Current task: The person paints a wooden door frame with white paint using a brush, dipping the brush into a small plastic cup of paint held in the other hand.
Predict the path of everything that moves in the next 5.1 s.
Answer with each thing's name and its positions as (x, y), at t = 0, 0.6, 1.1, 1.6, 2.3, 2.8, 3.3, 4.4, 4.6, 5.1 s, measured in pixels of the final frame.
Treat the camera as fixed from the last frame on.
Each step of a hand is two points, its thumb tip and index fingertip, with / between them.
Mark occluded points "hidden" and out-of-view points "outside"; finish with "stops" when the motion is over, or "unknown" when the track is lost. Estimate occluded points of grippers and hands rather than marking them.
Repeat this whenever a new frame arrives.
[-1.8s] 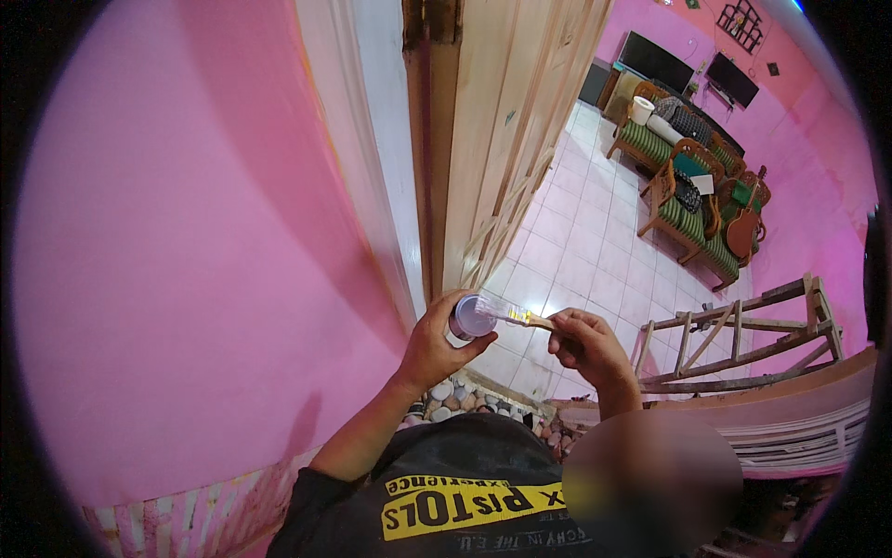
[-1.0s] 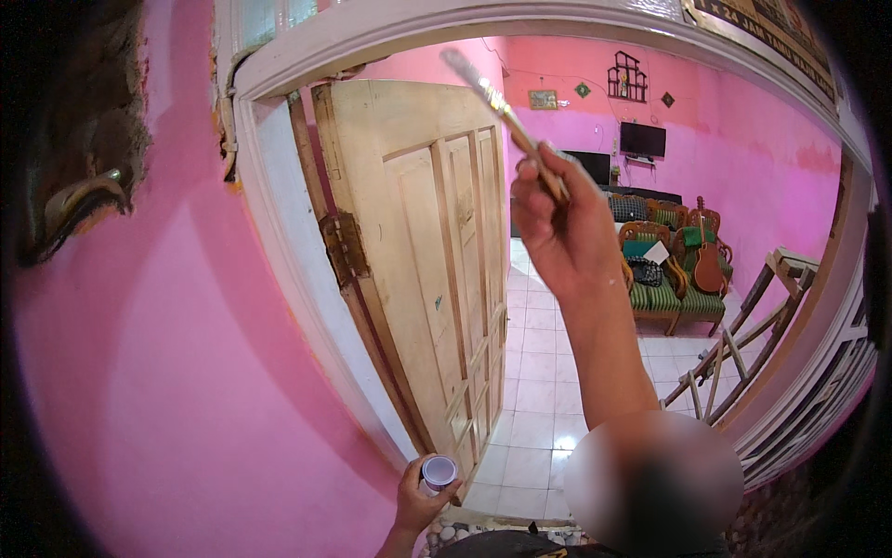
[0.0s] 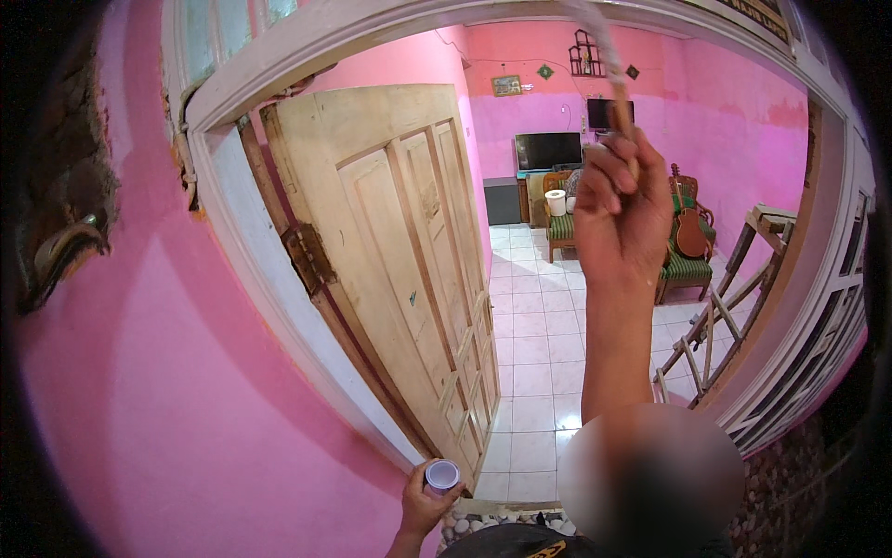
wooden-handled paintbrush: (620, 100) (435, 90) (621, 76) (631, 81) (634, 74) (698, 92) (482, 105) (566, 91) (622, 82) (770, 137)
small plastic paint cup: (440, 478) (438, 477) (451, 474) (453, 472) (458, 471) (459, 469) (454, 469) (472, 464) (478, 465) (496, 459)
left hand: (464, 484)/(439, 465) (461, 484)/(437, 465) (472, 480)/(451, 461) (477, 480)/(455, 461) (479, 479)/(458, 459) (480, 479)/(460, 459) (476, 478)/(457, 459) (493, 471)/(476, 453) (500, 471)/(482, 453) (515, 466)/(496, 444)
right hand: (638, 137)/(603, 105) (460, 122)/(444, 125) (641, 111)/(614, 92) (642, 113)/(628, 97) (656, 108)/(623, 91) (703, 129)/(692, 112) (518, 125)/(517, 142) (600, 112)/(589, 123) (644, 108)/(639, 118) (766, 152)/(756, 139)

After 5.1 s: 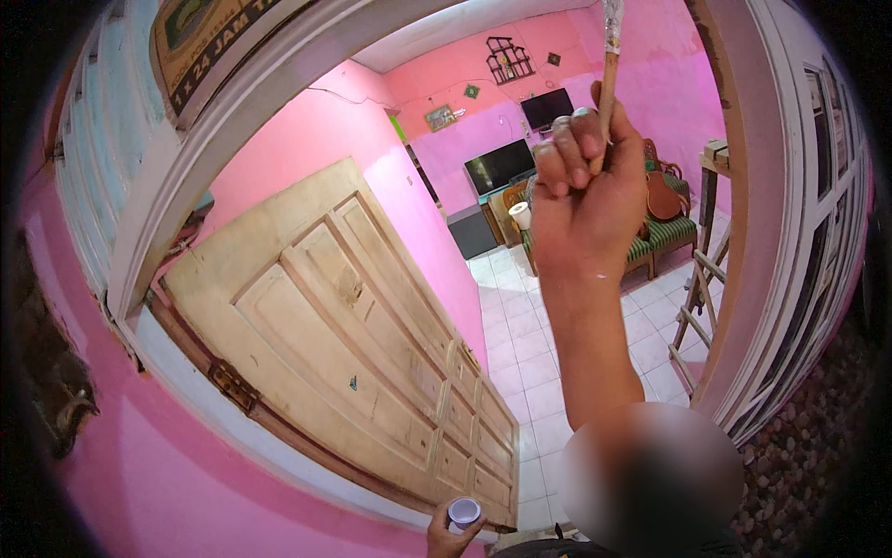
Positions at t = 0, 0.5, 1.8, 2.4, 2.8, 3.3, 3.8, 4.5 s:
wooden-handled paintbrush: (609, 73) (278, 212) (183, 322) (261, 268) (362, 478) (379, 514) (380, 512) (416, 501)
small plastic paint cup: (464, 515) (473, 516) (396, 549) (402, 537) (390, 523) stops
left hand: (484, 519)/(462, 501) (495, 520)/(471, 502) (417, 550)/(397, 537) (422, 539)/(399, 526) (410, 527)/(383, 511) stops
right hand: (611, 101)/(587, 91) (316, 215)/(317, 231) (194, 326)/(192, 336) (283, 295)/(269, 295) (376, 479)/(371, 470) (393, 516)/(390, 510) (396, 512)/(394, 506) (424, 490)/(433, 495)

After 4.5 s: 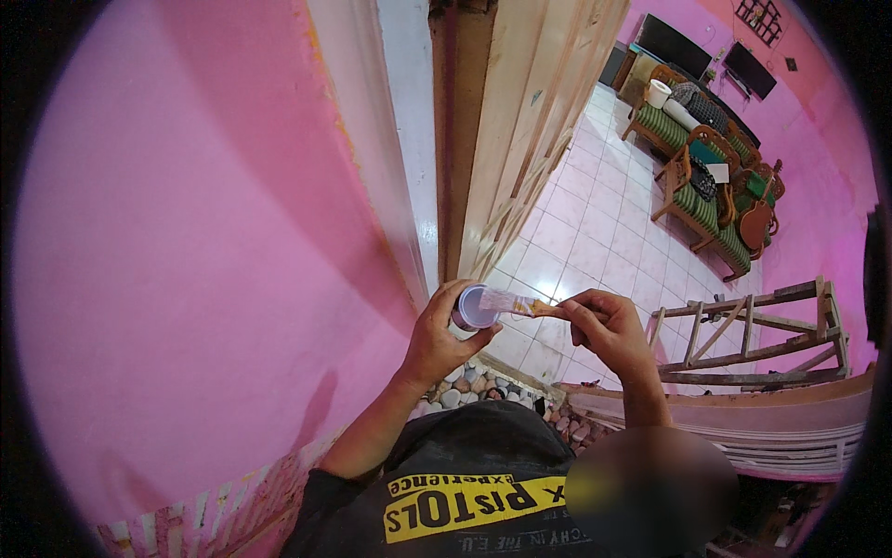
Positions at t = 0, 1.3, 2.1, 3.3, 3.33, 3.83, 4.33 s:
wooden-handled paintbrush: (537, 308) (548, 265) hidden hidden hidden hidden hidden
small plastic paint cup: (475, 308) (472, 307) (442, 323) (424, 333) (424, 333) (438, 331) (449, 333)
left hand: (500, 329)/(478, 283) (494, 325)/(470, 284) (469, 337)/(441, 302) (450, 348)/(425, 317) (449, 348)/(425, 317) (462, 346)/(439, 314) (474, 351)/(451, 318)
right hand: (569, 306)/(562, 314) (582, 273)/(568, 282) unknown

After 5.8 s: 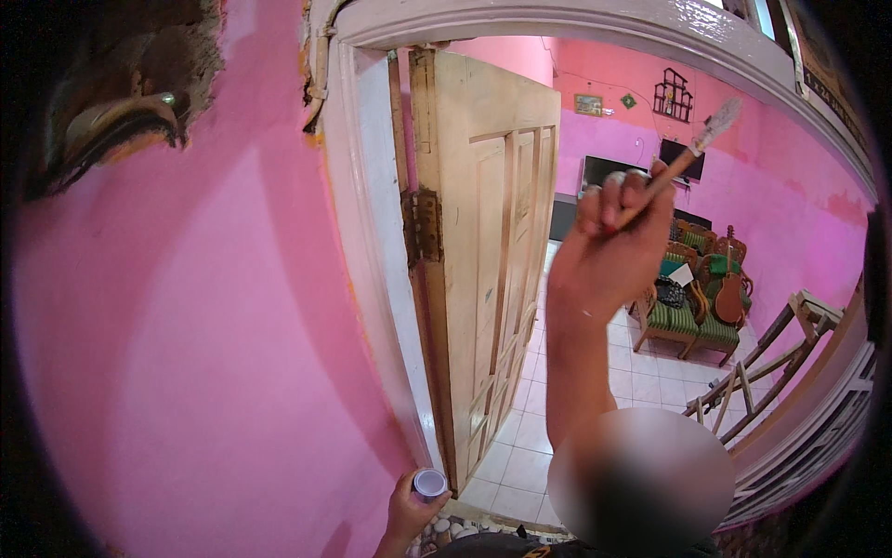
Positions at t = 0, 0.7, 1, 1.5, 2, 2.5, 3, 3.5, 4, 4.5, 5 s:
wooden-handled paintbrush: (680, 163) (452, 89) (489, 95) (701, 137) (527, 92) (434, 102) (427, 105) (431, 103) (420, 92) (408, 92) (443, 88)
right hand: (671, 184)/(655, 161) (455, 109)/(446, 118) (508, 116)/(496, 125) (712, 171)/(692, 151) (530, 119)/(525, 131) (448, 108)/(447, 120) (450, 112)/(446, 122) (451, 109)/(445, 120) (434, 97)/(433, 110) (423, 99)/(424, 111) (462, 103)/(452, 114)

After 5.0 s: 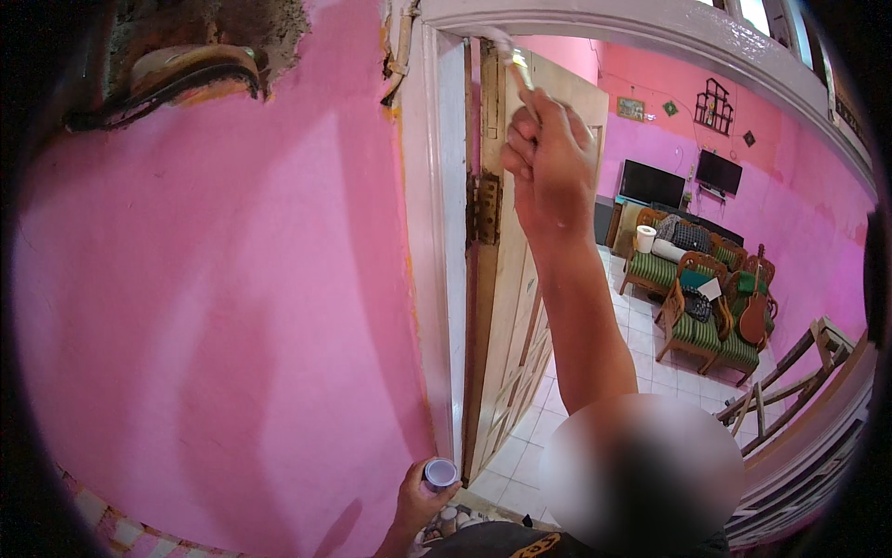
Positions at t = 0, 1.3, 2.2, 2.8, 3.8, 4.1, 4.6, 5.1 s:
wooden-handled paintbrush: (523, 78) (539, 100) (499, 96) (512, 73) (533, 78) (531, 112) (726, 160) (635, 137)
small plastic paint cup: (439, 476) (438, 475) (441, 478) (444, 476) (446, 475) (452, 475) (464, 476) (493, 468)
left hand: (461, 484)/(439, 463) (460, 484)/(439, 463) (464, 486)/(443, 464) (466, 486)/(445, 464) (469, 484)/(448, 461) (474, 486)/(454, 463) (488, 488)/(468, 462) (516, 480)/(499, 457)
right hand: (540, 93)/(529, 103) (557, 117)/(547, 128) (518, 107)/(514, 119) (528, 87)/(526, 99) (548, 92)/(543, 102) (549, 130)/(543, 140) (721, 179)/(706, 170) (658, 156)/(644, 170)

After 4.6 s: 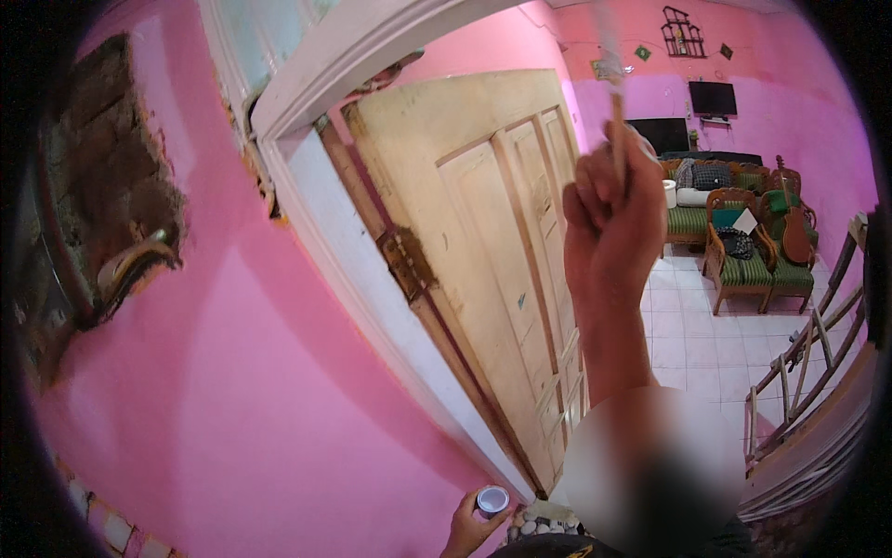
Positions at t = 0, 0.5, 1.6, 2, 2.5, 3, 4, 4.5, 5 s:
wooden-handled paintbrush: (616, 100) (477, 143) (467, 94) (560, 72) (793, 110) (650, 69) hidden hidden hidden
small plastic paint cup: (491, 502) (515, 492) (514, 489) (521, 488) (542, 490) (537, 488) (580, 485) (593, 483) (604, 484)
left hand: (516, 511)/(494, 489) (539, 500)/(521, 479) (537, 497)/(520, 474) (544, 497)/(528, 474) (564, 502)/(553, 478) (553, 498)/(542, 477) (594, 500)/(588, 478) (604, 497)/(602, 477) (613, 499)/(614, 472)
right hand: (620, 130)/(594, 128) (517, 148)/(511, 171) (497, 119)/(490, 137) (595, 92)/(596, 118) (800, 147)/(786, 137) (663, 112)/(669, 120) unknown

